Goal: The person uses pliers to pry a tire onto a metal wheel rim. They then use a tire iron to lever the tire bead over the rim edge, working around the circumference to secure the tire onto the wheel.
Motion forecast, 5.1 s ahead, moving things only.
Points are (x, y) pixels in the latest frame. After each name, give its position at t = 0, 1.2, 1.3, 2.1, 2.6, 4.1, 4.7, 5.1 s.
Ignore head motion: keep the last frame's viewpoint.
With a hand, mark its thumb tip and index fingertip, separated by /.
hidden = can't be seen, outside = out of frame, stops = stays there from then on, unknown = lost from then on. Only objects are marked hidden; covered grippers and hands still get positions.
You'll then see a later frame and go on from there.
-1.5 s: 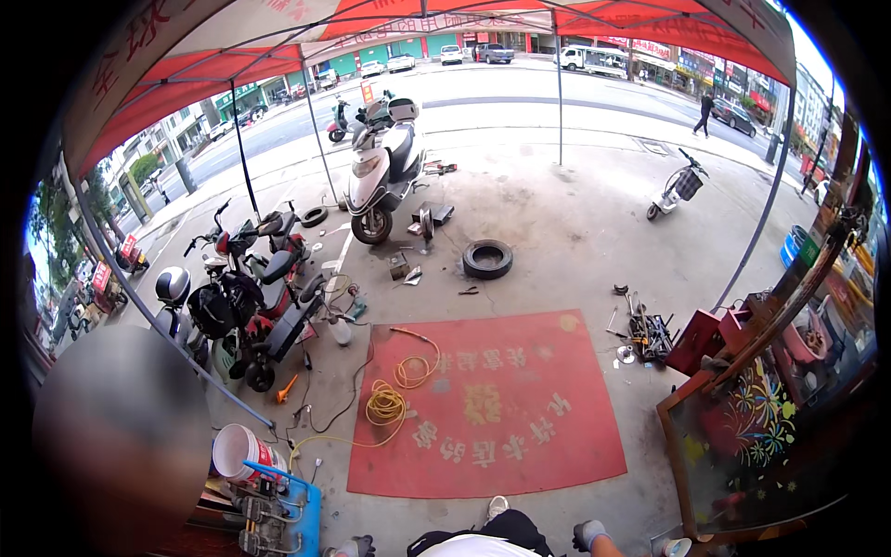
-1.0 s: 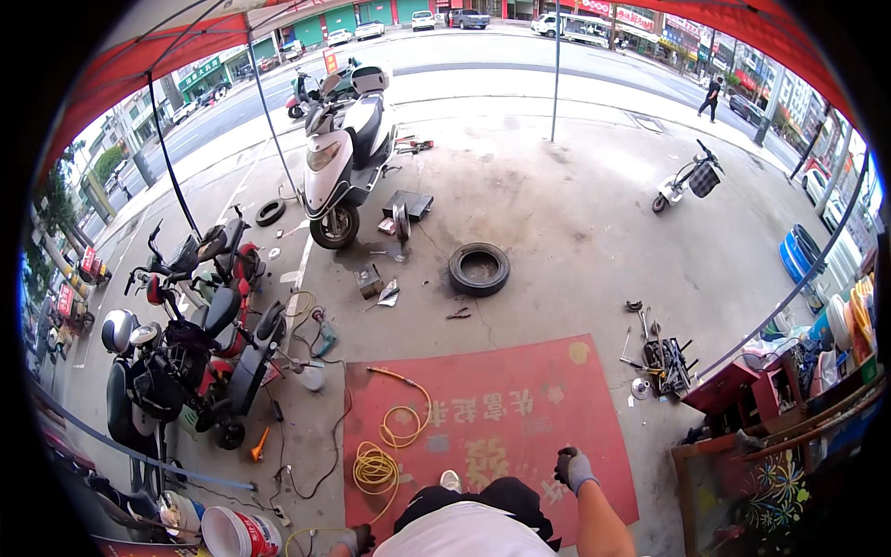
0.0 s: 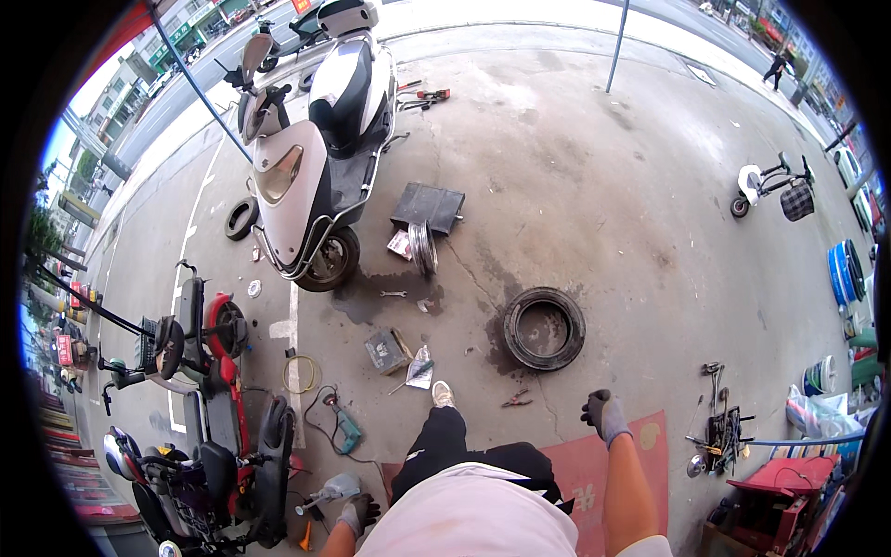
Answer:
silver metal wheel rim: (422, 249) (422, 249) (422, 249) (425, 283) (427, 286) (426, 278) (433, 276) (434, 285)
red-handled pliers: (517, 400) (517, 400) (517, 400) (517, 400) (517, 400) (517, 400) (517, 400) (533, 430)
left hand: (372, 486)/(378, 490) (393, 241)/(392, 246) (394, 244)/(393, 248) (417, 282)/(417, 286) (420, 281)/(422, 286) (417, 272)/(422, 278) (412, 265)/(418, 271) (410, 267)/(416, 270)
right hand: (590, 398)/(590, 392) (509, 289)/(507, 296) (512, 291)/(510, 298) (432, 263)/(432, 271) (425, 274)/(431, 277) (513, 304)/(513, 313) (504, 410)/(503, 419) (518, 433)/(515, 438)

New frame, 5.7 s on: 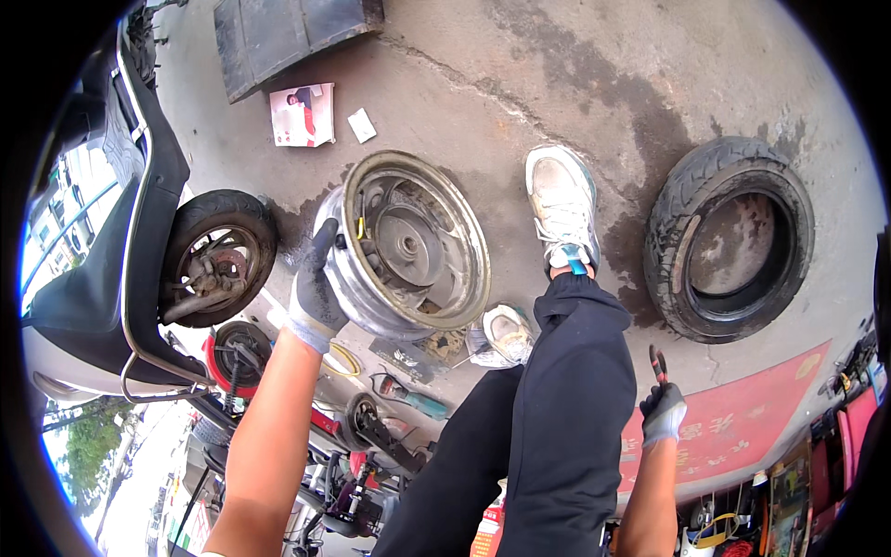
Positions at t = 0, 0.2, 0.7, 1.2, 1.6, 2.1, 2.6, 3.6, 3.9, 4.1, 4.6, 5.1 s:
silver metal wheel rim: (404, 245) (397, 248) (394, 248) (386, 258) (387, 256) (378, 252) (377, 254) (358, 273) (359, 265) (370, 265) (367, 265) (359, 268)
red-handled pliers: (659, 370) (707, 414) (445, 220) (454, 254) (456, 252) (396, 240) (350, 168) (407, 257) (440, 280) (448, 296) (409, 281) (394, 285)
brass valve stem: (361, 227) (369, 231) (371, 234) (372, 236) (374, 238) (365, 238) (366, 234) (393, 290) (393, 295) (408, 297) (403, 285) (394, 281)
left hand: (328, 219)/(361, 213) (336, 241)/(365, 225) (357, 228)/(384, 228) (359, 236)/(386, 237) (355, 232)/(377, 225) (345, 224)/(369, 208) (374, 275)/(363, 266) (388, 312)/(396, 298) (381, 322)/(386, 295) (402, 324)/(400, 303) (397, 319)/(398, 302) (390, 312)/(394, 299)
right hand: (667, 379)/(662, 375) (738, 433)/(735, 427) (423, 239)/(445, 256) (436, 293)/(453, 257) (456, 279)/(482, 275) (380, 272)/(414, 287) (336, 218)/(355, 201) (401, 287)/(431, 293) (446, 303)/(468, 301) (473, 309)/(496, 304) (416, 296)/(438, 282) (388, 304)/(411, 293)

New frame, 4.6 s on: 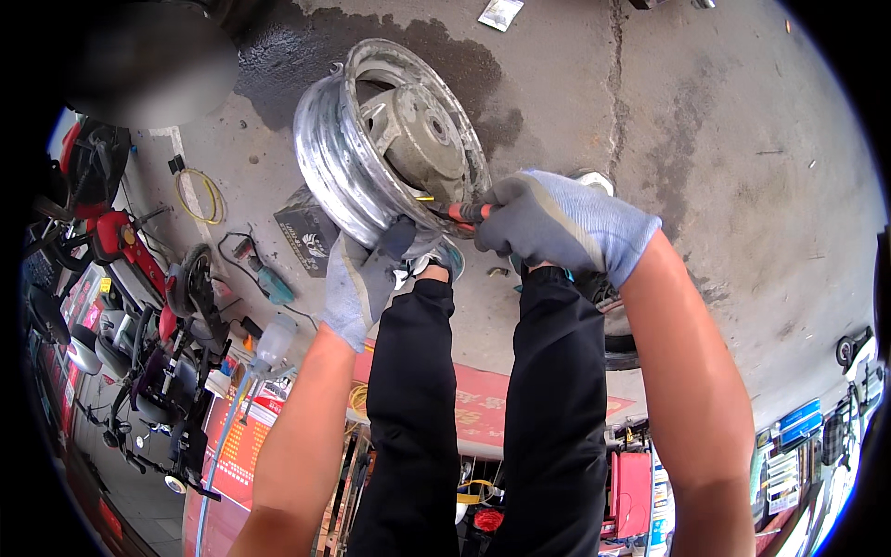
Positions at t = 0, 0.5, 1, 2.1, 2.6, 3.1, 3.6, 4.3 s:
silver metal wheel rim: (393, 146) (384, 145) (391, 149) (380, 184) (382, 184) (395, 185) (397, 186) (410, 174)
red-handled pliers: (462, 213) (452, 212) (463, 211) (385, 278) (385, 279) (400, 287) (402, 279) (596, 218)
brass valve stem: (425, 198) (426, 192) hidden (381, 245) (384, 246) (398, 250) (401, 251) (418, 244)
left hand: (400, 231)/(400, 208) (406, 224)/(402, 204) (426, 226)/(406, 201) (330, 203)/(293, 179) (339, 205)/(292, 179) (360, 207)/(307, 174) (361, 207)/(308, 174) (395, 187)/(311, 165)
right hand: (485, 246)/(499, 238) (474, 248)/(487, 243) (475, 242)/(490, 226) (394, 301)/(391, 298) (386, 313)/(391, 309) (396, 305)/(396, 320) (394, 291)/(388, 295) (593, 245)/(589, 244)

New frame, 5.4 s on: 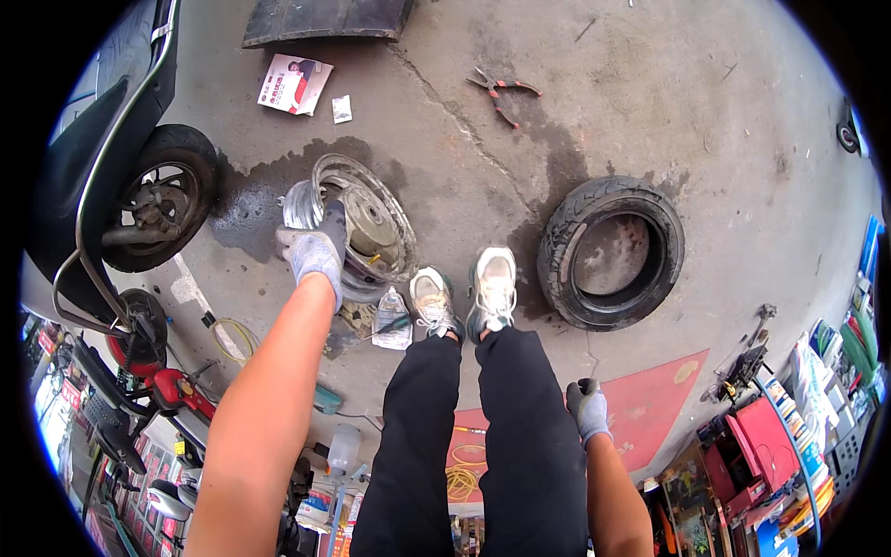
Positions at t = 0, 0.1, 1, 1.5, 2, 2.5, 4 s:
silver metal wheel rim: (354, 227) (346, 227) (353, 204) (355, 210) (360, 214) (372, 211) (379, 206)
black rubber tire: (611, 253) (611, 253) (609, 253) (695, 269) (692, 224) (662, 205) (660, 203)
brass valve stem: (373, 258) (367, 251) hidden hidden hidden (350, 202) (360, 199)
left hand: (334, 209)/(288, 231) (316, 206)/(280, 234) (336, 208)/(304, 160) (337, 219)/(284, 208) (344, 237)/(296, 219) (368, 229)/(304, 221) (378, 224)/(315, 206)
right hand: (574, 385)/(581, 384) (564, 385)/(569, 386) (629, 314)/(604, 305) (716, 285)/(716, 290) (703, 234)/(744, 239) (747, 222)/(728, 220) (763, 237)/(737, 226)

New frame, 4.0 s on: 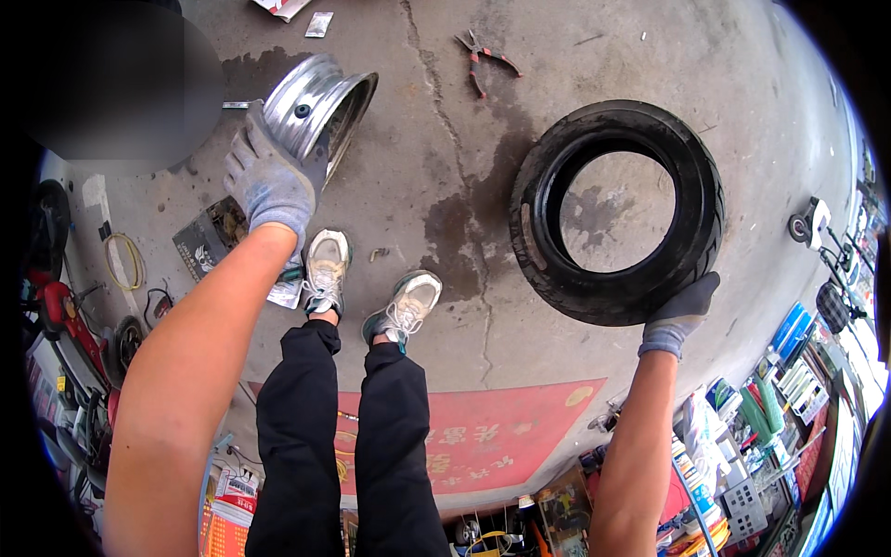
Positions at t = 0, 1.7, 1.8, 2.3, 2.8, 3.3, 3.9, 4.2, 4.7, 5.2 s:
silver metal wheel rim: (317, 128) (302, 150) (303, 146) (385, 167) (409, 177) stops
black rubber tire: (617, 213) (631, 262) (631, 262) (623, 233) (611, 223) (763, 234) (416, 168) (421, 163) (404, 170) (416, 178)
brass valve stem: (302, 111) (278, 126) (282, 120) (418, 171) (451, 177) (462, 180) (462, 180) (462, 180) (462, 180) hidden
left hand: (310, 146)/(253, 102) (258, 151)/(250, 137) (260, 142)/(254, 130) (420, 210)/(419, 184) (469, 212)/(460, 193) (418, 221)/(404, 195) (291, 109)/(325, 111) (313, 107)/(338, 106) (292, 148)/(304, 157) (297, 303)/(300, 299)
right hand: (715, 274)/(688, 259) (641, 330)/(646, 311) (642, 329)/(646, 309) (657, 326)/(654, 307) (639, 332)/(669, 314) (653, 269)/(729, 253) (536, 214)/(527, 192) (568, 178)/(536, 174) (566, 179)/(547, 180) (576, 254)/(571, 260)

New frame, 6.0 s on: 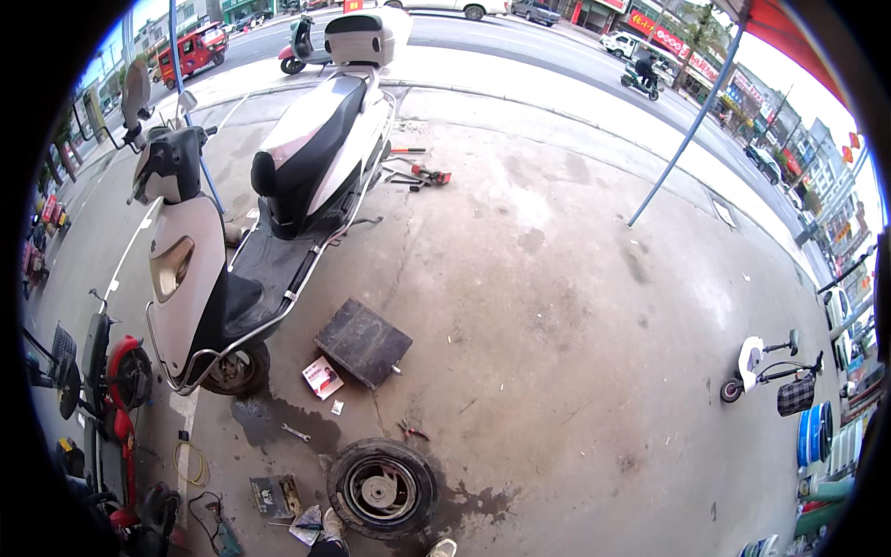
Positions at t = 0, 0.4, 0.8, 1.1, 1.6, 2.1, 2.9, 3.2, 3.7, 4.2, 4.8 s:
flat steel tire iron: hidden hidden hidden hidden (378, 168) (378, 168) (378, 168) (382, 175) (427, 169) (433, 85) (564, 138)
left hand: outside (341, 410)/(337, 420) (501, 299)/(491, 311) (460, 227)/(451, 240) (428, 275)/(432, 293) (427, 188)/(431, 197) (354, 103)/(340, 98) (358, 98)/(346, 93) (372, 142)/(359, 140) (428, 91)/(417, 95) (589, 170)/(573, 183)
right hand: outside (571, 513)/(566, 515) (583, 499)/(580, 504) (631, 416)/(621, 429) (620, 268)/(617, 278) (570, 159)/(571, 163) (408, 163)/(409, 165) (396, 181)/(395, 184) (442, 180)/(448, 184) (443, 96)/(453, 103) (531, 145)/(533, 147)

